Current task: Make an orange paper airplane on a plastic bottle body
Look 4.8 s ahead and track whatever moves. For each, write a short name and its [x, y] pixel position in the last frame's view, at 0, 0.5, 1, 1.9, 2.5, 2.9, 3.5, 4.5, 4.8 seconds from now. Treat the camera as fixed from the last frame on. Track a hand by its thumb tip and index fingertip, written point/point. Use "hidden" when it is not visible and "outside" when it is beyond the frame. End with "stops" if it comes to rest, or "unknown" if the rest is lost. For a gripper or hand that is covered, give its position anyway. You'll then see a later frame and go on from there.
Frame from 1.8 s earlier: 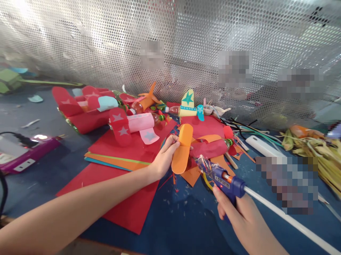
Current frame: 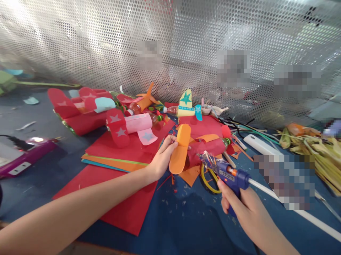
blue hot glue gun: [231, 176] [226, 179] [231, 177] [248, 192] [249, 195] [249, 198] stops
left hand: [180, 142]/[176, 144] [180, 142]/[175, 144] [181, 142]/[176, 144] [177, 138]/[176, 142] [186, 161]/[194, 150] [195, 169]/[190, 143] [191, 164]/[189, 145] [191, 156]/[185, 140] [189, 152]/[191, 150]
right hand: [218, 182]/[225, 203] [213, 186]/[222, 208] [217, 183]/[224, 202] [250, 201]/[249, 187] [213, 164]/[208, 165] [210, 150]/[208, 151] [200, 149]/[197, 150] [196, 151]/[194, 151] [208, 147]/[199, 144]

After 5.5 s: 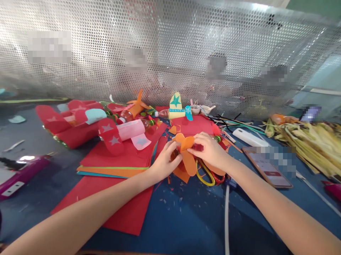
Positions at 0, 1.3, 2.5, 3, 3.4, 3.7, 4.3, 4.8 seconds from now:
red bottle airplane with orange wings: [195, 148] [196, 147] [186, 129] [182, 132] [178, 133] [183, 132] [179, 135] [179, 135]
blue hot glue gun: [233, 183] [239, 181] [237, 155] hidden hidden hidden hidden hidden
orange paper sheet: [182, 173] [182, 173] [182, 173] [182, 173] [182, 173] [182, 173] [181, 157] [186, 158]
left hand: [182, 154]/[184, 149] [179, 165]/[181, 142] [171, 140]/[165, 125] [167, 137]/[163, 128] [167, 143]/[162, 125] [162, 145]/[170, 137] [182, 166]/[184, 166] [182, 163]/[189, 162]
right hand: [188, 149]/[189, 150] [240, 189]/[236, 175] [239, 163]/[236, 158] [220, 153]/[217, 153] [228, 144]/[223, 145] [224, 144]/[221, 147] [220, 144]/[220, 149] [218, 145]/[219, 150]

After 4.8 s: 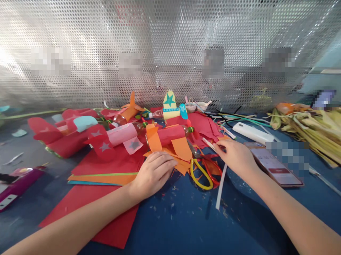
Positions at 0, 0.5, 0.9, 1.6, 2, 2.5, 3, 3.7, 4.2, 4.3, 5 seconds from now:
orange paper sheet: [176, 161] [176, 174] [192, 195] [198, 173] [194, 186] [192, 190] [196, 188] [195, 190] [197, 187] [197, 187] [197, 200]
left hand: [171, 167]/[178, 165] [162, 179]/[169, 181] [171, 228]/[172, 238] [166, 158]/[168, 145] [176, 159]/[180, 158] [175, 160]/[179, 155] [177, 164]/[181, 163] [177, 166]/[181, 162] [178, 166]/[182, 160] [178, 166]/[181, 154] [181, 174]/[185, 165]
right hand: [213, 144]/[215, 149] [212, 143]/[215, 149] [201, 153]/[197, 156] [206, 157]/[202, 148] [203, 162]/[193, 155] [202, 161]/[194, 157] [203, 159]/[195, 152] [205, 162]/[198, 161] [208, 160]/[197, 160] [209, 156]/[198, 156] [198, 172]/[199, 173]

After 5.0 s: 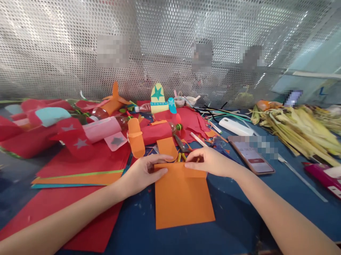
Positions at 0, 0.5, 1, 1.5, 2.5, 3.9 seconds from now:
orange paper sheet: [183, 195] [185, 194] [182, 197] [186, 212] [184, 209] [179, 177]
left hand: [168, 169]/[172, 160] [170, 167]/[172, 168] [169, 169]/[172, 173] [174, 180]/[177, 182] [173, 174]/[168, 186] [163, 154]/[167, 158]
right hand: [185, 166]/[186, 167] [185, 165]/[185, 167] [185, 166]/[184, 170] [181, 177]/[184, 181] [178, 175]/[182, 179] [192, 153]/[191, 155]

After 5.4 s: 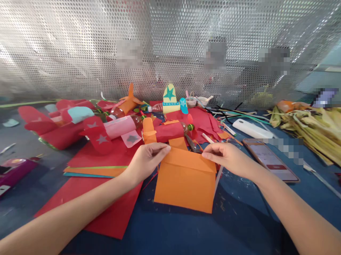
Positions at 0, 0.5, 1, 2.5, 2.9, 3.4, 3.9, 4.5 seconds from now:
orange paper sheet: [186, 179] [181, 165] [184, 179] [182, 213] [181, 203] [183, 190] [181, 171] [181, 172]
left hand: [173, 149]/[175, 156] [173, 146]/[175, 149] [179, 159]/[177, 170] [182, 178]/[172, 193] [179, 166]/[179, 176] [173, 153]/[173, 161] [172, 154]/[174, 158] [168, 146]/[169, 150]
right hand: [201, 155]/[203, 161] [202, 150]/[200, 151] [197, 158]/[193, 156] [190, 169]/[189, 173] [188, 168]/[192, 176] [195, 160]/[197, 170] [197, 160]/[197, 166] [206, 150]/[199, 162]

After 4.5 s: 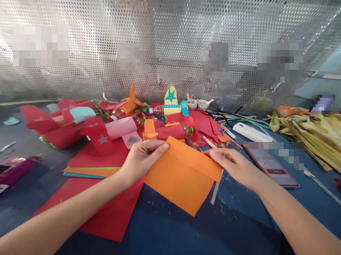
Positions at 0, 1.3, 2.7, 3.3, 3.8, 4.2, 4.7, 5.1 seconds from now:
blue hot glue gun: hidden hidden hidden hidden hidden [235, 153] [234, 153] [231, 144]
orange paper sheet: [182, 175] [177, 170] [183, 176] [179, 190] [178, 186] [175, 190] [174, 193] [174, 193]
left hand: [170, 148]/[171, 152] [167, 145]/[167, 147] [180, 158]/[179, 149] [176, 151]/[176, 147] [174, 155]/[173, 153] [174, 157]/[174, 158] stops
right hand: [207, 153]/[199, 165] [201, 162]/[200, 167] [208, 154]/[205, 157] [203, 154]/[200, 158] [220, 141]/[222, 147] [235, 163]/[241, 162] [243, 164]/[239, 159] [232, 151]/[233, 147]

